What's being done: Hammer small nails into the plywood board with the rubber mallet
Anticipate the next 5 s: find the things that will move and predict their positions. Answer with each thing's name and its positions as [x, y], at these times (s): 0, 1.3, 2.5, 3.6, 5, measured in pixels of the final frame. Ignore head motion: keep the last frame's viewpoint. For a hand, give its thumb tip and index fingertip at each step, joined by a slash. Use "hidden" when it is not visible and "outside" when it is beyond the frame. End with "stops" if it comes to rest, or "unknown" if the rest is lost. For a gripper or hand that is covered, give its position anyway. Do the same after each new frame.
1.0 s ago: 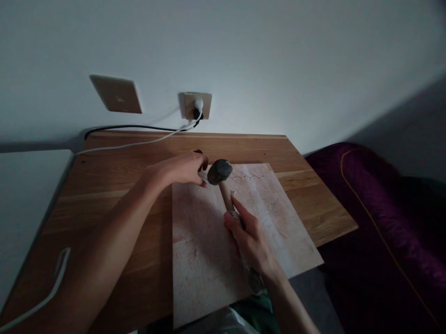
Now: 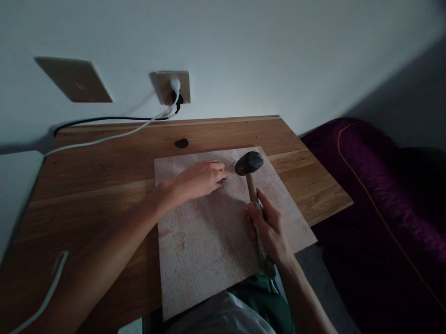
left hand: [220, 185]/[219, 185] [217, 189]/[218, 189] [220, 192]/[218, 195] [221, 194]/[218, 197] [218, 192]/[217, 196]

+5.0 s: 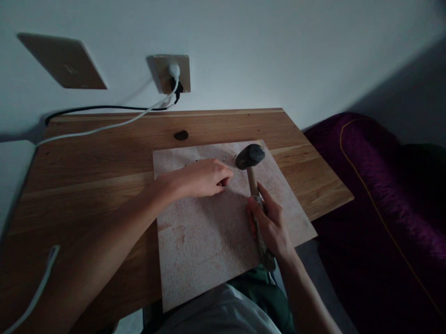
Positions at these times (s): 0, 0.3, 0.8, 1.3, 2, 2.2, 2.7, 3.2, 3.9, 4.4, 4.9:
small metal nail: hidden hidden hidden hidden hidden hidden hidden [188, 171] [184, 173] [187, 192] [183, 185]
left hand: [219, 185]/[218, 189] [218, 185]/[219, 189] [218, 185]/[220, 190] [219, 185]/[224, 193] [215, 183]/[216, 188] [215, 182]/[218, 187] [215, 177]/[217, 183] [189, 173]/[189, 175] [182, 176]/[184, 176] [185, 191]/[186, 193] [184, 185]/[182, 187]

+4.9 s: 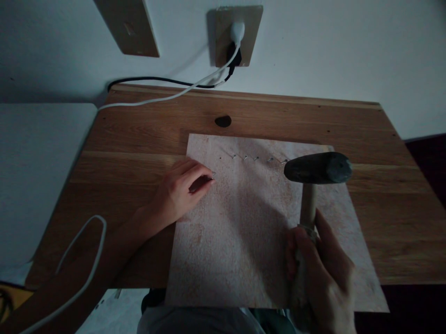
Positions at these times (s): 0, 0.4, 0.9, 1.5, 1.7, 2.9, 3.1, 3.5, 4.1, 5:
small metal nail: [213, 179] [214, 182] [214, 193] [214, 191] [215, 191] [215, 188] [215, 188] [215, 189] [215, 187] [217, 190]
left hand: [213, 179]/[211, 181] [214, 181]/[214, 182] [212, 188]/[216, 190] [213, 189]/[218, 192] [213, 189]/[217, 193] [215, 191]/[215, 191] [215, 190]/[215, 190] [215, 191]/[215, 190] [214, 189]/[214, 188] [215, 191]/[219, 192]

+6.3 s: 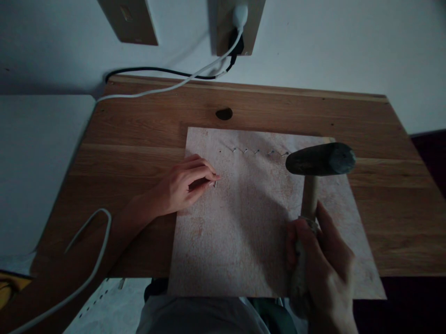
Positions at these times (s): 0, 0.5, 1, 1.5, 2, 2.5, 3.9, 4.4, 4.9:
small metal nail: [215, 184] [213, 183] [211, 185] [209, 192] [211, 189] [212, 190] hidden hidden [214, 177]
left hand: [213, 181]/[217, 185] [211, 182]/[213, 186] [211, 187]/[210, 188] [213, 195]/[210, 194] [214, 191]/[208, 194] [215, 191]/[206, 194] [207, 181]/[222, 185] [214, 187]/[219, 188] [212, 179]/[217, 179]

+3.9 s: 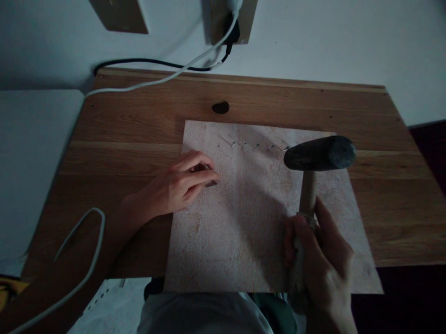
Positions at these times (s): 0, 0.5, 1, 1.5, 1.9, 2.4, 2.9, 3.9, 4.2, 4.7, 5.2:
black-headed mallet with wooden handle: [308, 199] [308, 198] [308, 199] [309, 199] [308, 199] [308, 198] [308, 198] [317, 199] [310, 199] [307, 198] [306, 197]
small metal nail: hidden hidden [211, 174] [207, 167] [206, 168] [206, 172] [205, 172] [203, 174] [203, 171] [205, 161] [218, 137]
left hand: [204, 178]/[220, 181] [211, 183]/[217, 185] [209, 175]/[214, 175] [204, 169]/[216, 165] [202, 170]/[217, 166] [207, 174]/[215, 168] [202, 175]/[209, 172] [199, 174]/[198, 169] [200, 172]/[200, 172] [201, 165]/[205, 163] [214, 141]/[219, 138]

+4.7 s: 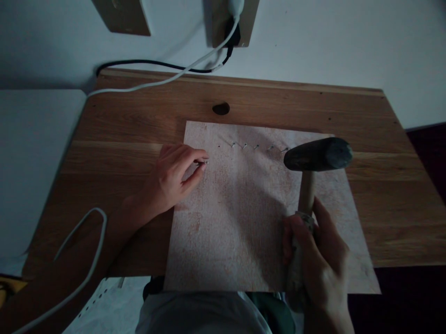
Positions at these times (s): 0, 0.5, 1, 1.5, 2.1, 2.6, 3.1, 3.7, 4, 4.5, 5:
black-headed mallet with wooden handle: [306, 199] [305, 198] [304, 197] [306, 194] [302, 195] [308, 194] [260, 158] [261, 161] [259, 165] [252, 170] [259, 165]
small metal nail: [206, 161] [218, 138] [221, 134] [218, 141] stops
left hand: [202, 165]/[206, 163] [215, 142]/[219, 139] [221, 135]/[221, 135] [218, 143]/[218, 143] [217, 144]/[215, 146] [216, 146]/[221, 138] [218, 147]/[220, 135] [219, 148]/[221, 129] [219, 145]/[221, 132] [222, 150]/[221, 127] [221, 146]/[221, 131]
right hand: [292, 214]/[296, 196] [291, 214]/[291, 195] [291, 213]/[293, 193] [294, 209]/[294, 190] [290, 210]/[293, 190] [297, 208]/[288, 194] [253, 175]/[250, 146] [261, 186]/[251, 148] [263, 189]/[249, 150] [256, 192]/[241, 156] [264, 193]/[250, 151]

